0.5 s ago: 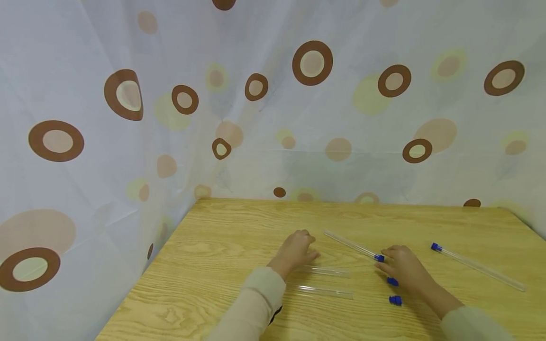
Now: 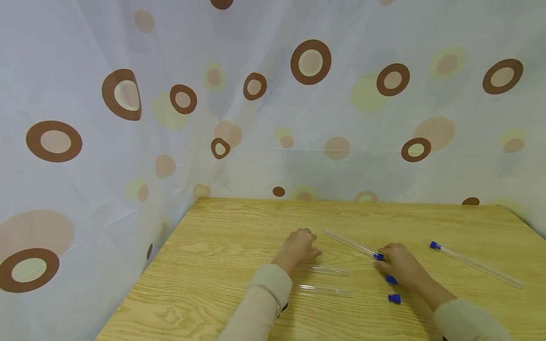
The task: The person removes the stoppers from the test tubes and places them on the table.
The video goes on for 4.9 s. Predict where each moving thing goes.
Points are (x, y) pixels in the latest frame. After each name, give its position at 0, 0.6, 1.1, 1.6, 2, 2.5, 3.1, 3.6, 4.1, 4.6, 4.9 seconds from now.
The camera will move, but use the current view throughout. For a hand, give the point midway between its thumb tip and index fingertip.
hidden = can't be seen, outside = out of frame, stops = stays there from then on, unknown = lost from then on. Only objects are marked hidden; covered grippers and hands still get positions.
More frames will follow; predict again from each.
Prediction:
clear glass test tube: (351, 243) (351, 243) (351, 244) (350, 243) (349, 246) (347, 247) (342, 248) (340, 246) (339, 247) stops

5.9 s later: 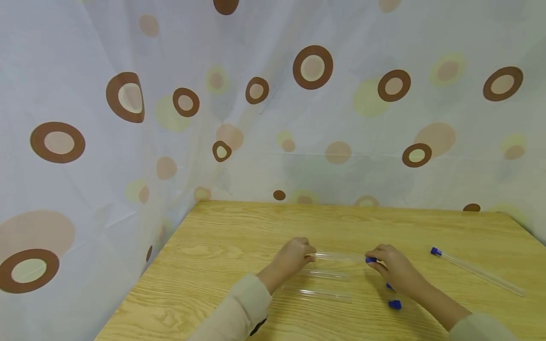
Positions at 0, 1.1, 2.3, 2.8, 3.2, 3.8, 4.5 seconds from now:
left hand: (320, 253) (318, 256) (317, 263) stops
right hand: (368, 257) (369, 263) (369, 266) stops

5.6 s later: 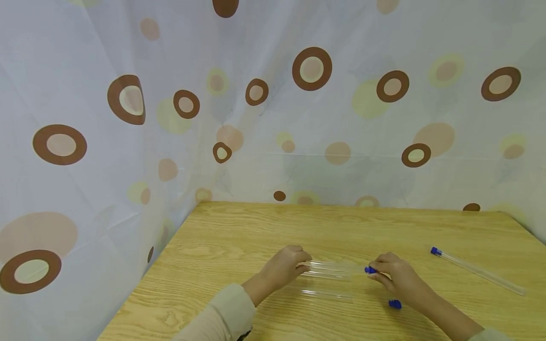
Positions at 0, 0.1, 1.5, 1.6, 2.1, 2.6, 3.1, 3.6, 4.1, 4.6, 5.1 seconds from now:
clear glass test tube: (330, 266) (330, 267) (328, 261) stops
blue stopper: (370, 270) (370, 269) (374, 268) (375, 267) (378, 264) (382, 264) (385, 262) (388, 263) (388, 265) stops
left hand: (316, 262) (316, 262) (313, 257) (312, 257) (312, 255) (310, 254) (308, 253) (307, 251) (307, 251) (309, 253) (310, 255)
right hand: (371, 267) (371, 267) (374, 266) (374, 265) (378, 263) (382, 263) (383, 263) (387, 263) stops

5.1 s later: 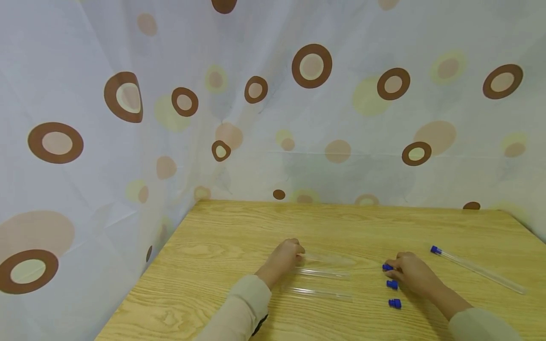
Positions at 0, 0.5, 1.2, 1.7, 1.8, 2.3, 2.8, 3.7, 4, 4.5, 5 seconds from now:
right hand: (386, 266) (385, 266) (385, 266) (385, 266) (386, 266) (386, 266) (386, 266) (388, 268) (391, 271) (399, 268) (406, 267)

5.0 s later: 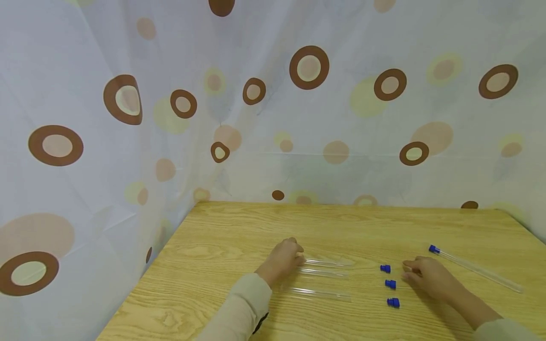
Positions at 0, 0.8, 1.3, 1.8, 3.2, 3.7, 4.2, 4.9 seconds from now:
left hand: (309, 254) (322, 248) (333, 249) (346, 252) (386, 261) (396, 264) (405, 269) (412, 272)
right hand: (404, 266) (422, 267) (435, 268) (447, 269) (483, 274) (474, 267) (477, 266) (482, 271)

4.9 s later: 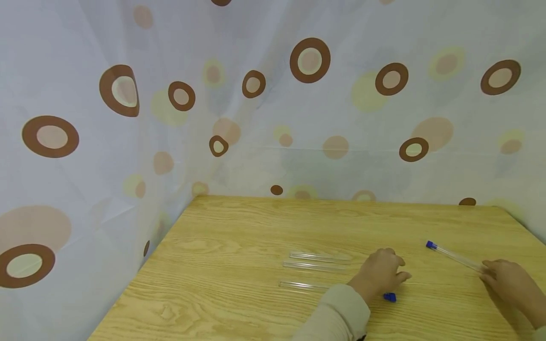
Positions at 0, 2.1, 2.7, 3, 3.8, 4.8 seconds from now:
test tube with blue stopper: (472, 264) (458, 269) (452, 270) (447, 270) (429, 266) (408, 260)
left hand: (409, 267) (434, 274) (429, 270) (427, 268) (417, 261) (407, 255)
right hand: (479, 268) (470, 276) (465, 277) (461, 276) (443, 274) (421, 271)

